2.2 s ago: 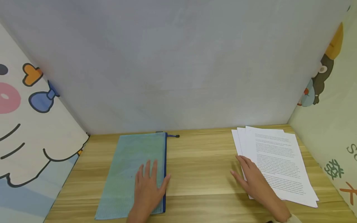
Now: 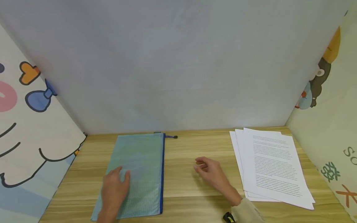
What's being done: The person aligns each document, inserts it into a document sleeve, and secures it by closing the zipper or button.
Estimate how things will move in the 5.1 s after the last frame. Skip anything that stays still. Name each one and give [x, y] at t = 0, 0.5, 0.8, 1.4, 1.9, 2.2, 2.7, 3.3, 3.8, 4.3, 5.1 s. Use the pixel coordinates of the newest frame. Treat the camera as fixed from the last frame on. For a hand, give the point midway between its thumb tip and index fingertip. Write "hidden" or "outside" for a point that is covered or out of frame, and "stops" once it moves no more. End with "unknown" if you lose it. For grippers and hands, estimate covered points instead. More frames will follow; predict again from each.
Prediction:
translucent blue mesh zipper pouch: [134, 173] [134, 173] [134, 173] [134, 173] [134, 173] [134, 173] [134, 173] [134, 173] [134, 172] [136, 172] [147, 173]
left hand: [126, 166] [118, 168] [113, 168] [108, 170] [105, 173] [104, 175] [104, 177] [104, 179] [105, 178] [107, 177] [117, 177]
right hand: [192, 161] [183, 163] [179, 164] [171, 167] [166, 169] [163, 170] [161, 172] [161, 171] [161, 171] [163, 172] [174, 173]

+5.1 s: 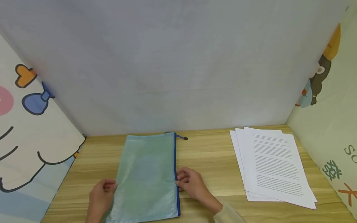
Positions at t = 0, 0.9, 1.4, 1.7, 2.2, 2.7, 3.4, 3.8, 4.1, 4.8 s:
translucent blue mesh zipper pouch: [147, 175] [167, 178] [179, 182] [184, 184] [187, 185] stops
left hand: [117, 179] [135, 182] [147, 185] [153, 187] [156, 191] [156, 191] [157, 183] [160, 180] [164, 180] [173, 174]
right hand: [174, 174] [194, 179] [205, 181] [211, 182] [214, 183] [215, 184] [215, 170] [213, 163] [212, 158] [209, 147]

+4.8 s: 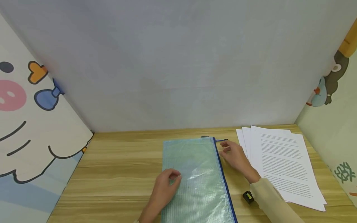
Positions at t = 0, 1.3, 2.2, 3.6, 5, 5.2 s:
left hand: [179, 172] [187, 164] [187, 163] [192, 144] [198, 141] [198, 141]
right hand: [216, 146] [209, 137] [208, 137] [202, 138] [201, 141] [201, 141]

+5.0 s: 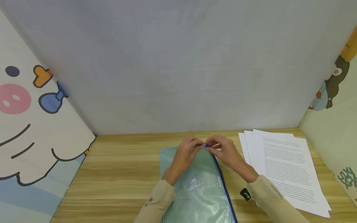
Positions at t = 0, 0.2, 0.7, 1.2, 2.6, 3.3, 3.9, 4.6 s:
left hand: [200, 144] [200, 144] [199, 144] [200, 144] [198, 144] [196, 141] [194, 139] [192, 138]
right hand: [202, 144] [203, 145] [205, 145] [206, 145] [208, 151] [210, 154] [214, 160] [217, 168]

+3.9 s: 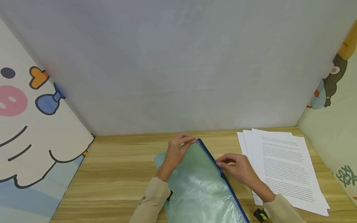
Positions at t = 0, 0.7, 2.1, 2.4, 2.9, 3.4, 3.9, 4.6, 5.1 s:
left hand: [193, 139] [191, 138] [189, 138] [188, 137] [186, 137] [186, 136] [183, 136] [185, 137] [187, 139]
right hand: [213, 160] [216, 168] [223, 186] [226, 191] [233, 199] [241, 209] [248, 216] unknown

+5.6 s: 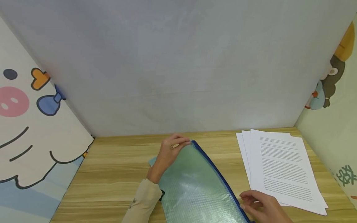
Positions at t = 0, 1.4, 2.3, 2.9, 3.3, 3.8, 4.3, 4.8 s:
translucent blue mesh zipper pouch: [194, 191] [197, 190] [203, 184] [205, 180] [205, 178] [198, 176] [192, 181] [187, 184]
left hand: [187, 141] [195, 144] [181, 147] [167, 156] [168, 160] [165, 159] [162, 161] [158, 164]
right hand: [233, 195] [216, 169] [224, 167] [228, 165] [228, 163] [222, 163] [215, 168] [211, 170]

